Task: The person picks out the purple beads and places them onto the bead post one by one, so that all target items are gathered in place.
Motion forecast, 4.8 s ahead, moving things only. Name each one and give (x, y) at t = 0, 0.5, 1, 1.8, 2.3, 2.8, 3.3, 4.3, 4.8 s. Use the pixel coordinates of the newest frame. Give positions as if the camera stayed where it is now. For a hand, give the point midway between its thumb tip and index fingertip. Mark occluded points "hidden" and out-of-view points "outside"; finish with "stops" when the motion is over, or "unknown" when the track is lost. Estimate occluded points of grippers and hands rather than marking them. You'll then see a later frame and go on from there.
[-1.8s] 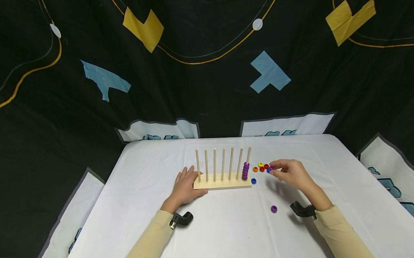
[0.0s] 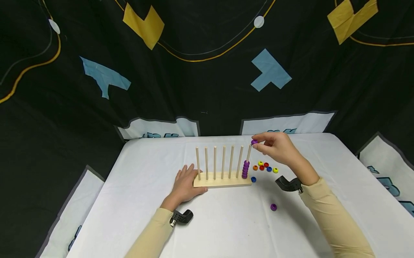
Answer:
purple bead: (254, 143) (251, 143) (250, 144) (247, 159) stops
right hand: (247, 143) (245, 144) (244, 145) (246, 145) (250, 146) (260, 153) (272, 166) (276, 187) (271, 195)

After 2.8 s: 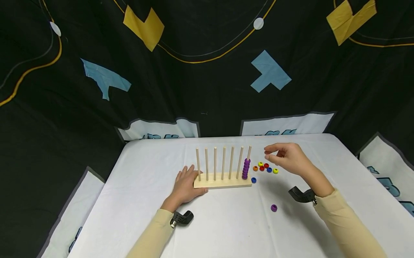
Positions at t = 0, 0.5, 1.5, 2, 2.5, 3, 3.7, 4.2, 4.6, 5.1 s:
purple bead: (274, 208) (274, 208) (274, 208) (274, 208) (274, 208) (272, 205) (272, 204) (271, 193) (268, 181) (265, 160)
right hand: (260, 154) (272, 166) (277, 187) (271, 196) (267, 203) (265, 205) (264, 204) (263, 193) (260, 181) (257, 161)

